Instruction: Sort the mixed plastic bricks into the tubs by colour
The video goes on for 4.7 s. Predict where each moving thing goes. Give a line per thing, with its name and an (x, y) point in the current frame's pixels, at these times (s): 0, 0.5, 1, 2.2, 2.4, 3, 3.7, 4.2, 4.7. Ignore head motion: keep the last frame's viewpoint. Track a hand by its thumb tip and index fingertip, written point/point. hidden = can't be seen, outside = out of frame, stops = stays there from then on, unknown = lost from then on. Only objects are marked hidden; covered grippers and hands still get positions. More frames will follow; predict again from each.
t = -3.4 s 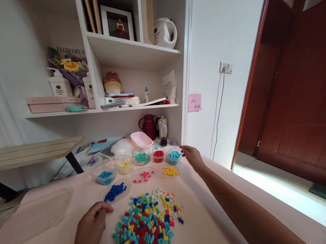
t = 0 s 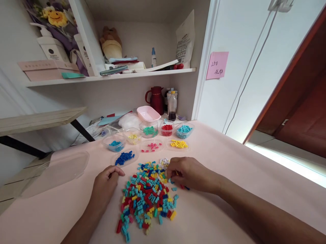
small turquoise brick: hidden hidden hidden (183, 160) (183, 159) (181, 160) (184, 127) hidden hidden
right hand: (176, 178)/(171, 180) (192, 159)/(189, 160) (192, 164)/(190, 164) (188, 162)/(184, 161) (191, 162)/(182, 160) (187, 163)/(184, 162) (187, 130)/(184, 130) (178, 137)/(175, 138) (178, 167)/(172, 168)

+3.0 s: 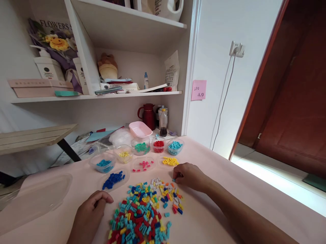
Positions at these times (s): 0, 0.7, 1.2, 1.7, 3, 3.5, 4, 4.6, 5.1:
small turquoise brick: (174, 180) (175, 144) hidden hidden hidden hidden hidden hidden hidden
left hand: (106, 201)/(110, 203) (104, 201)/(110, 203) (102, 200)/(108, 201) (105, 198)/(109, 199) (98, 201)/(105, 200) (95, 203)/(103, 201) (97, 202)/(105, 199) (98, 202)/(106, 199) (100, 202)/(108, 201)
right hand: (179, 182)/(176, 181) (178, 147)/(175, 148) (170, 155)/(167, 157) (170, 189)/(165, 190) (167, 203)/(168, 210) (158, 180)/(155, 181) (137, 169)/(138, 167) (174, 204)/(169, 208) (167, 206)/(163, 210)

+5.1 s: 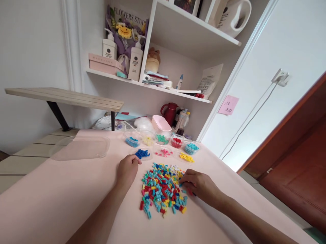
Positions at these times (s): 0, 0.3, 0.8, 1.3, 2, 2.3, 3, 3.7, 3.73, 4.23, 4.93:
left hand: (136, 163)/(141, 164) (136, 163)/(141, 165) (134, 165)/(140, 166) (132, 163)/(139, 166) (135, 163)/(141, 166) (140, 166)/(145, 170) (162, 162)/(159, 166) (159, 167)/(163, 168) (157, 170)/(161, 168) (128, 180)/(129, 172) (152, 160)/(152, 157)
right hand: (186, 183)/(181, 186) (184, 184)/(179, 187) (169, 158)/(167, 160) (144, 132)/(141, 131) (192, 155)/(186, 161) (187, 164)/(183, 169) (185, 178)/(175, 163) (188, 177)/(176, 164) (188, 176)/(176, 163) (188, 174)/(175, 164) (189, 172)/(177, 163)

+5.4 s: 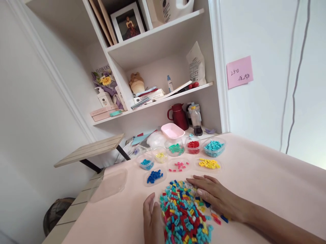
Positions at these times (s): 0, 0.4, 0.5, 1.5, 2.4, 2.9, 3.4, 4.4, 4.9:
left hand: (156, 200)/(155, 196) (159, 194)/(160, 188) (160, 193)/(161, 188) (167, 204)/(165, 187) (163, 197)/(163, 186) (167, 198)/(166, 186) (166, 195)/(167, 187) (167, 198)/(171, 191) (165, 196)/(168, 191)
right hand: (199, 193)/(187, 182) (201, 187)/(190, 178) (201, 186)/(191, 178) (167, 188)/(166, 191) (204, 177)/(202, 182) (204, 178)/(202, 184) unknown

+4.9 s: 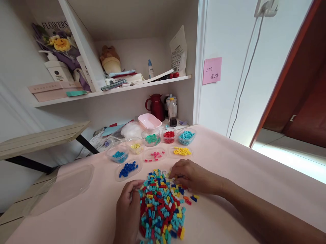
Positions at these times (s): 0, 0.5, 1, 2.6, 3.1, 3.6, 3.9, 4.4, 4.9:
left hand: (137, 190)/(142, 183) (137, 187)/(141, 185) (136, 189)/(141, 186) (134, 190)/(139, 190) (135, 191)/(139, 189) (137, 191)/(139, 189) (136, 192)/(141, 190) (136, 192)/(141, 189) (136, 192)/(142, 191)
right hand: (177, 181)/(170, 181) (171, 188)/(166, 187) (170, 184)/(169, 185) (189, 130)/(190, 128) (181, 167)/(176, 168) (178, 191)/(169, 191) (176, 192)/(170, 192) (173, 187)/(167, 186) (172, 194)/(165, 195)

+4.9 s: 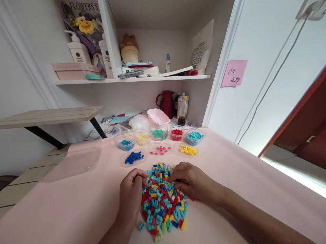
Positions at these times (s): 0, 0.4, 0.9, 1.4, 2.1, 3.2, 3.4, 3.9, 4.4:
small turquoise brick: hidden hidden (173, 179) (174, 173) (168, 185) (167, 183) stops
left hand: (142, 178)/(147, 178) (141, 178)/(147, 178) (141, 179)/(146, 177) (150, 176)/(154, 174) (161, 185)/(161, 175) (161, 186)/(166, 184) (163, 186)/(168, 182) (163, 186)/(167, 185) (162, 185)/(166, 184)
right hand: (176, 187)/(169, 186) (176, 186)/(172, 187) (178, 182)/(177, 179) (177, 177)/(176, 173) (171, 186)/(167, 184) (169, 187)/(167, 186) (170, 186)/(169, 183) (170, 187)/(167, 185) (171, 186)/(167, 186)

